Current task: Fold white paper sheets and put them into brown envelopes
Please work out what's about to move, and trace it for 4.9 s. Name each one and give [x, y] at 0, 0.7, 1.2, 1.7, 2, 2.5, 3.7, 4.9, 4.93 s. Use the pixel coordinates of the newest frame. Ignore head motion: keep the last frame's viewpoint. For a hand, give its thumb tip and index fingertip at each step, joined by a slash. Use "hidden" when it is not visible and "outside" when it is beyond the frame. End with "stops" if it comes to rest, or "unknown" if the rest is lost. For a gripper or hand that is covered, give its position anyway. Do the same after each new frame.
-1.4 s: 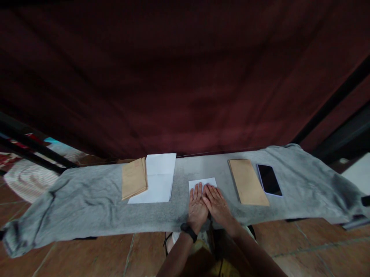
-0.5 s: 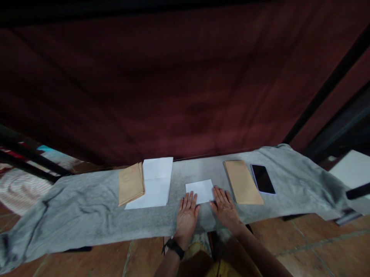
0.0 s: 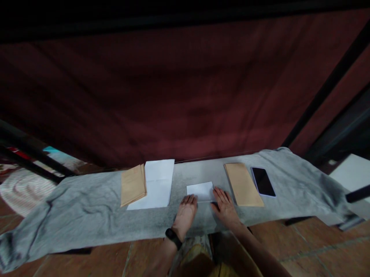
left hand: [192, 206]/[198, 200] [190, 189]/[192, 186] [199, 198]/[198, 187] [193, 202]/[192, 189] [191, 202]/[188, 190] [202, 205]/[200, 192] [198, 210]/[194, 196] [205, 203]/[204, 191] [204, 203]/[204, 191]
right hand: [214, 203]/[213, 193] [213, 190]/[212, 189] [209, 191]/[208, 186] [208, 201]/[207, 189] [209, 201]/[208, 189] [209, 201]/[209, 189] [210, 210]/[208, 196] [210, 204]/[207, 192] [208, 203]/[205, 191]

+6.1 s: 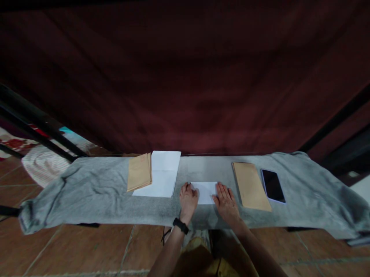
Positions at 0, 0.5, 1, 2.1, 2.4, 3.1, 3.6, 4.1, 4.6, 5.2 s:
folded white paper sheet: [205, 193] [197, 181] [203, 188] [210, 191] [210, 193] [211, 195] [212, 195] [211, 193] [211, 193] [212, 198]
left hand: [194, 191]/[192, 185] [189, 185]/[191, 182] [213, 207]/[216, 197] [206, 198]/[205, 185] [200, 198]/[199, 185] [203, 199]/[200, 185] [206, 199]/[206, 185] [219, 199]/[222, 189] [216, 193]/[217, 183] [198, 192]/[202, 188]
right hand: [215, 197]/[217, 185] [215, 191]/[214, 184] [214, 193]/[210, 191] [215, 198]/[214, 186] [220, 199]/[221, 186] [222, 211]/[224, 196] stops

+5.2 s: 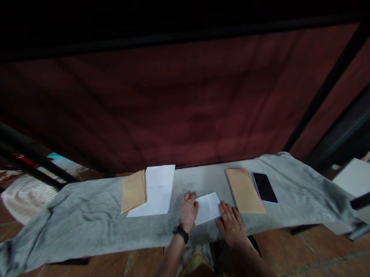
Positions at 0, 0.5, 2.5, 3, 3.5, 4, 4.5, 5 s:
brown envelope: [134, 192] [134, 192] [168, 219] [177, 218] [184, 218] [185, 219] [185, 221] [188, 218]
left hand: [195, 204]/[198, 200] [195, 201]/[193, 205] [181, 230]/[178, 233] [195, 241]/[192, 238] [190, 238]/[187, 202] [193, 234]/[188, 203] [195, 238]/[192, 206] [183, 234]/[184, 205]
right hand: [220, 219]/[221, 205] [211, 221]/[202, 208] [185, 216]/[185, 214] [198, 214]/[195, 213] unknown

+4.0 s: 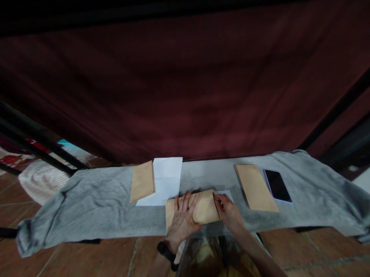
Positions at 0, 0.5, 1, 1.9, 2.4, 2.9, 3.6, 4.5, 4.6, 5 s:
folded white paper sheet: [224, 196] [224, 196] [224, 196] [234, 192] [232, 198] [228, 199] [224, 197] hidden hidden hidden
brown envelope: [194, 211] [192, 214] [197, 210] [190, 210] [190, 210] [191, 210] [197, 208] [203, 206] [204, 206] [214, 189]
left hand: [202, 226]/[197, 196] [204, 230]/[202, 199] [192, 225]/[193, 198] [180, 226]/[181, 198] [182, 227]/[181, 199] [182, 227]/[182, 198] [189, 225]/[190, 195] [192, 224]/[192, 195] [191, 224]/[193, 195] [190, 206]/[182, 193]
right hand: [217, 202]/[214, 201] [210, 207]/[206, 203] unknown

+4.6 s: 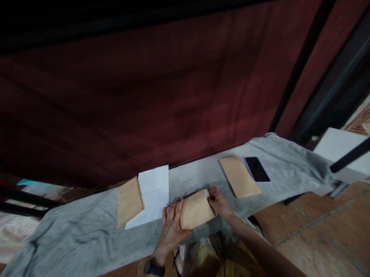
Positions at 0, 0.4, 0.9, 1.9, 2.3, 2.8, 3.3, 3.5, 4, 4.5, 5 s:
brown envelope: [190, 211] [194, 192] stops
left hand: [186, 231]/[182, 201] [180, 214]/[171, 203] [205, 210]/[199, 207] [192, 210]/[189, 199] [201, 183]/[197, 175] [202, 197]/[201, 185] [202, 216]/[206, 205] [202, 214]/[206, 206] [201, 213]/[206, 206] [202, 212]/[206, 206] [201, 184]/[199, 175]
right hand: [208, 200]/[206, 194] [212, 197]/[210, 194] [209, 202]/[209, 199] [213, 207]/[205, 204] [211, 208]/[205, 205] [211, 208]/[205, 204] [205, 199]/[199, 195] [197, 194]/[192, 187] [195, 190]/[191, 182] [211, 214]/[203, 205] [210, 210]/[203, 206]

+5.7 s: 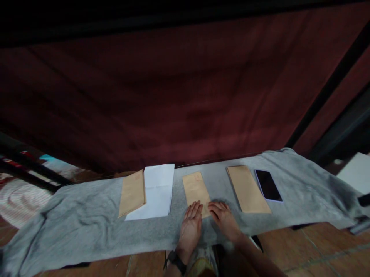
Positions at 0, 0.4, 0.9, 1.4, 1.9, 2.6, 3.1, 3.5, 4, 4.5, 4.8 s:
left hand: [198, 218]/[203, 207] [196, 218]/[202, 206] [208, 190]/[205, 180] [206, 197]/[204, 186] [204, 230]/[206, 213] [205, 232]/[206, 214] [198, 229]/[206, 214] [202, 213]/[205, 200] [203, 187]/[202, 178] [193, 219]/[192, 205] [192, 220]/[190, 205]
right hand: [212, 213]/[206, 210] [206, 230]/[202, 214] [206, 229]/[202, 213] [205, 227]/[203, 213] [210, 221]/[203, 211] [198, 189]/[197, 180] [207, 231]/[204, 215] stops

